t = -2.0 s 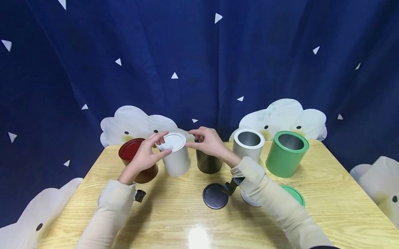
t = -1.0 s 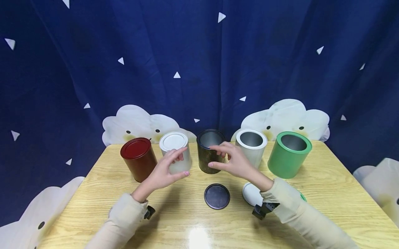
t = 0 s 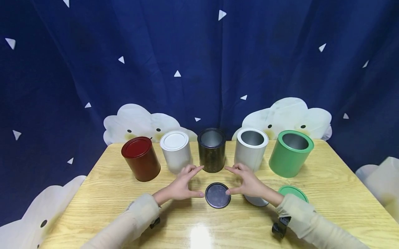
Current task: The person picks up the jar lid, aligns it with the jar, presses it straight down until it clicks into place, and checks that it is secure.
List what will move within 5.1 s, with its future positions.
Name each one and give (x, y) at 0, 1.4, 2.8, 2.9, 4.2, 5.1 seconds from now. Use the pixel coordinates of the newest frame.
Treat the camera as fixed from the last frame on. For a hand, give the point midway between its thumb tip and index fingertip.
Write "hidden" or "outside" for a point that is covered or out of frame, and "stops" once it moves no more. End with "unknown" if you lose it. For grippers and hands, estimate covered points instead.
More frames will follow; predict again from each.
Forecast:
black round jar lid: (218, 195) (218, 194) (219, 189) (219, 189) (218, 179) (216, 167)
left hand: (205, 180) (214, 193) (214, 187) (214, 187) (213, 177) (209, 166)
right hand: (227, 180) (226, 193) (228, 189) (228, 189) (225, 179) (224, 167)

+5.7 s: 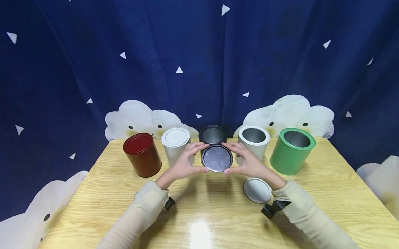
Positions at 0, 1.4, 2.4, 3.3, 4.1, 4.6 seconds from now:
black round jar lid: (217, 158) (213, 133) (213, 131) (213, 134) stops
left hand: (210, 158) (207, 133) unknown
right hand: (225, 158) (220, 132) (219, 130) (219, 133) stops

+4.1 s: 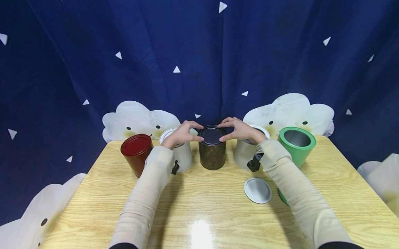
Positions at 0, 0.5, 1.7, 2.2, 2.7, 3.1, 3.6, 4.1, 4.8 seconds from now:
right hand: (221, 134) (220, 134) (220, 134) (219, 134) (222, 134) (222, 134) (221, 133) (224, 131) (233, 133)

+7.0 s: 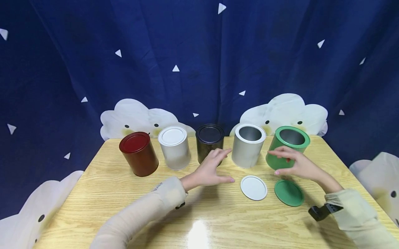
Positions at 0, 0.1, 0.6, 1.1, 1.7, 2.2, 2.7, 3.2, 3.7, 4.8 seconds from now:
white round jar lid: (254, 187) (254, 187) (254, 187) (254, 187) (254, 187) (254, 187) (254, 187) (256, 183) (258, 178) (260, 162)
left hand: (234, 165) (236, 167) (242, 174) (245, 179) (246, 183) (247, 185) (248, 185) (250, 180) (250, 176) (251, 161)
right hand: (273, 163) (273, 165) (269, 177) (265, 183) (263, 185) (261, 187) (261, 186) (264, 182) (266, 178) (270, 163)

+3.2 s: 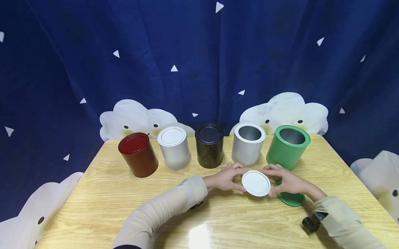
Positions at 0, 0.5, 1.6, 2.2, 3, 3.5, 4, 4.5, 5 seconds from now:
white round jar lid: (256, 183) (258, 178) (260, 162) (258, 149) (255, 135) (253, 128) (253, 126) (251, 127) (250, 130)
left hand: (250, 180) (250, 176) (251, 161) (249, 148) (247, 134) (245, 128) (245, 126) (244, 127) (244, 129)
right hand: (264, 182) (266, 178) (270, 163) (268, 149) (265, 134) (262, 128) (261, 126) (260, 127) (259, 129)

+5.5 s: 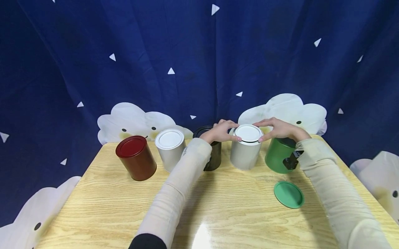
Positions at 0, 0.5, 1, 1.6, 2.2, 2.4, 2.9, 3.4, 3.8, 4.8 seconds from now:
left hand: (242, 133) (242, 133) (241, 134) (242, 134) (242, 136) (242, 136) (242, 136) (246, 133) (250, 134) (270, 157)
right hand: (257, 133) (258, 132) (257, 134) (258, 134) (256, 135) (256, 135) (257, 135) (262, 134) (272, 136) (302, 162)

